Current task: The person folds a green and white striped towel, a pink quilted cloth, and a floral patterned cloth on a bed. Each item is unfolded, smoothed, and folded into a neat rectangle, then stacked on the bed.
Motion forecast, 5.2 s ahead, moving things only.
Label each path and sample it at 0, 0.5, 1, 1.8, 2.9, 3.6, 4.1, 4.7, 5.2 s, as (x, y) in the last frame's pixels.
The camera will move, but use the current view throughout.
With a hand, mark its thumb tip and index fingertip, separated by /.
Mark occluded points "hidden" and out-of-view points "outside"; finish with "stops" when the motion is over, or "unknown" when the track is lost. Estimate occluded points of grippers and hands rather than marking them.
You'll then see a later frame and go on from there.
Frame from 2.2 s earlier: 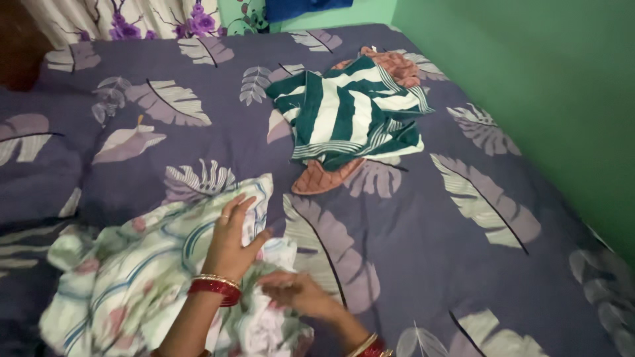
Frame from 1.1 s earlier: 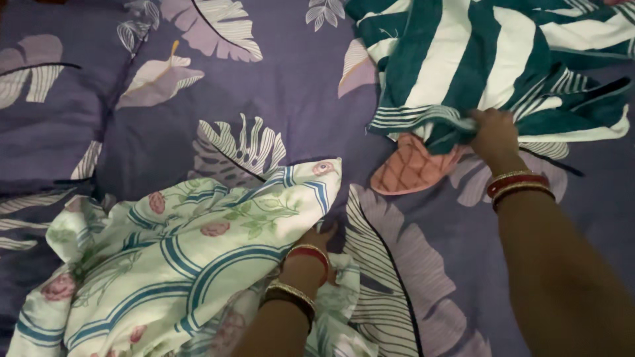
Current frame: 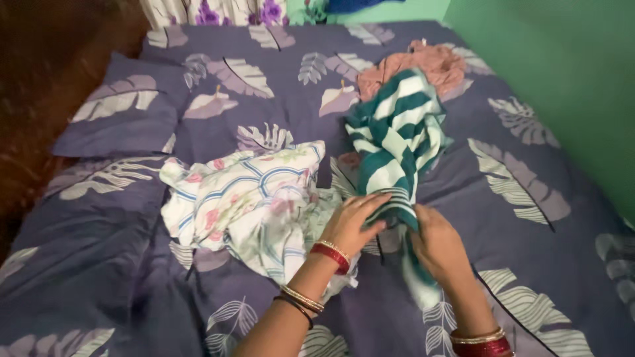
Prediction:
green and white striped towel: (397, 154) outside outside outside outside outside outside outside outside
left hand: (382, 226)/(385, 196) (319, 292)/(326, 266) outside outside outside outside outside outside outside
right hand: (413, 228)/(416, 207) (329, 342)/(355, 318) outside outside outside outside (223, 334)/(233, 321) outside (286, 323)/(309, 275)

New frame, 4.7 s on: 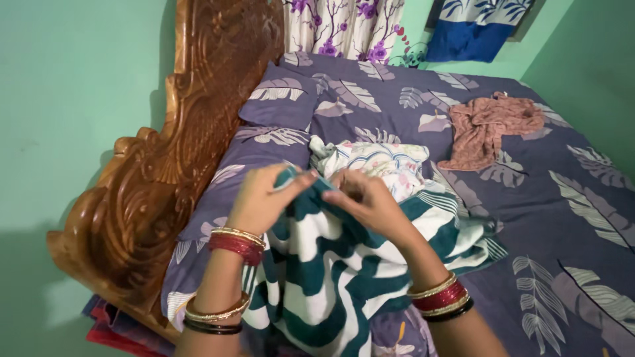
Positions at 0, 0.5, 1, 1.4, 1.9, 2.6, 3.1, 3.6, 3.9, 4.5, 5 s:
green and white striped towel: (342, 263) (307, 225) (387, 90) (336, 177) (330, 203) (340, 207) (350, 205) (349, 194) (318, 210) (295, 214) (304, 210)
left hand: (311, 177)/(302, 181) (188, 71)/(186, 81) outside (238, 91)/(227, 103) (225, 217)/(228, 201) (247, 165)/(234, 160) (261, 138)/(251, 136) (279, 117)/(271, 109) (302, 140)/(309, 137) (325, 206)/(330, 197) (293, 180)/(285, 166)
right hand: (326, 198)/(331, 199) (427, 241)/(435, 220) (591, 94)/(600, 87) (511, 214)/(515, 210) (436, 269)/(435, 269) (427, 265)/(439, 265) (423, 269)/(429, 270) (387, 228)/(377, 215) (342, 225)/(333, 220) (342, 204)/(342, 194) (342, 159)/(341, 152)

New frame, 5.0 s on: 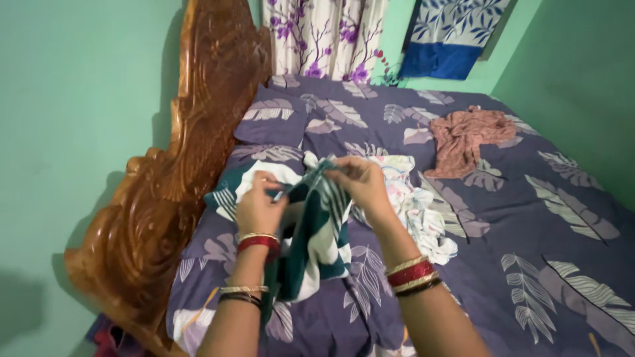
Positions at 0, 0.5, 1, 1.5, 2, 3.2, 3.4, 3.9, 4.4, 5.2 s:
green and white striped towel: (296, 226) (350, 156) (395, 164) (387, 144) (348, 172) (361, 178) (357, 177) (399, 186) (451, 147) (471, 132)
left hand: (283, 198)/(276, 184) (198, 142)/(192, 140) (219, 86)/(228, 93) outside (226, 19)/(223, 18) (389, 94)/(393, 56) (357, 121)/(343, 115) (341, 84)/(337, 67) (391, 3)/outside (407, 90)/(411, 80)
right hand: (331, 175)/(329, 168) (531, 9)/(540, 3) outside outside (549, 91)/(547, 98) (401, 79)/(383, 60) (423, 64)/(408, 45) (542, 55)/(537, 35) outside (602, 133)/(606, 112)

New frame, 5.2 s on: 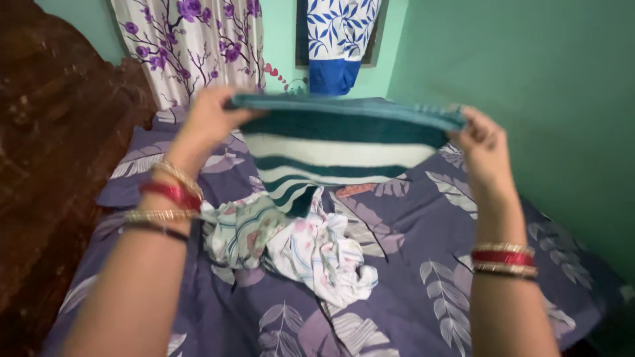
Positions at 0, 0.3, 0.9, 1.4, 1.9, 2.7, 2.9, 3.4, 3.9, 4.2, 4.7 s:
green and white striped towel: (337, 149) (327, 236) (324, 334) (326, 312) (330, 304) (330, 294) (329, 292) (332, 288) (327, 316) outside outside
left hand: (260, 114)/(263, 103) (259, 246)/(264, 232) outside (270, 340)/(266, 326) (277, 304)/(271, 300) (292, 328)/(281, 309) (292, 325)/(280, 304) outside/(308, 334) outside outside (267, 354)/(270, 350)
right hand: (448, 131)/(446, 112) (431, 254)/(424, 236) outside (412, 340)/(407, 334) (383, 290)/(380, 290) (360, 315)/(364, 296) (375, 312)/(381, 293) outside/(332, 331) outside/(382, 349) outside (385, 344)/(385, 323)

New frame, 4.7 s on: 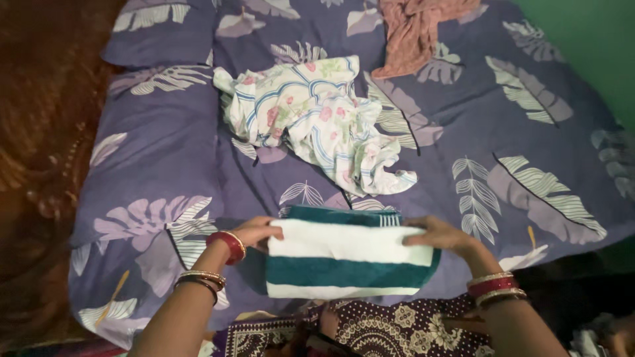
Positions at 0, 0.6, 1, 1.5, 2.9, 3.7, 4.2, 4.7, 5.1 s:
green and white striped towel: (347, 255) (346, 248) (347, 247) (344, 243) (343, 238) (320, 212) (297, 227) stops
left hand: (282, 235)/(286, 231) (292, 214)/(298, 217) (292, 214)/(298, 216) (287, 200)/(281, 190) (316, 228)/(293, 208) (257, 217)/(240, 212) (240, 229)/(223, 219) (286, 203)/(269, 193) (328, 187)/(308, 176)
right hand: (401, 244)/(403, 224) (397, 221)/(394, 210) (402, 225)/(399, 213) (396, 216)/(395, 207) (374, 228)/(391, 206) (385, 215)/(383, 215) (397, 253)/(394, 246) (458, 244)/(447, 235) (504, 211)/(490, 205)

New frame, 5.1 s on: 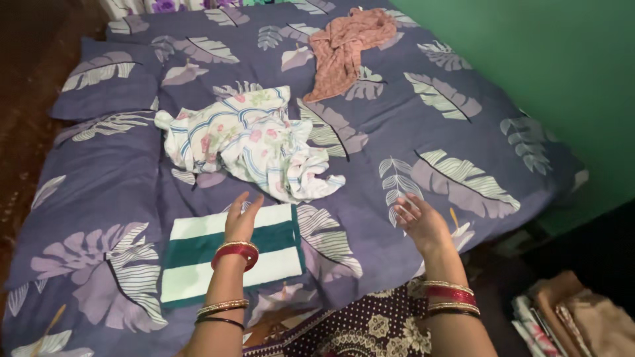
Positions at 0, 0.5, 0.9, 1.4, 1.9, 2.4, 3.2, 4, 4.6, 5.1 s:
green and white striped towel: (233, 252) (233, 252) (233, 252) (233, 252) (243, 235) (211, 199) (104, 249) stops
white floral patterned cloth: (248, 139) (248, 139) (248, 139) (248, 139) (248, 139) (248, 139) (248, 139) (248, 139) (248, 139) (228, 125)
left hand: (259, 198)/(245, 192) (220, 204)/(208, 203) (167, 215)/(160, 217) (161, 221)/(166, 227) (195, 237)/(202, 251) (156, 195)/(163, 187) (88, 206)/(58, 176) (191, 167)/(174, 135) (205, 134)/(183, 105) (232, 161)/(205, 124)
right hand: (415, 198)/(406, 196) (389, 179)/(382, 179) (345, 187)/(337, 188) (331, 221)/(322, 228) (297, 267)/(304, 240) (275, 222)/(278, 226) (234, 211)/(234, 215) (333, 175)/(330, 175) (312, 154)/(323, 154) (238, 142)/(235, 142)

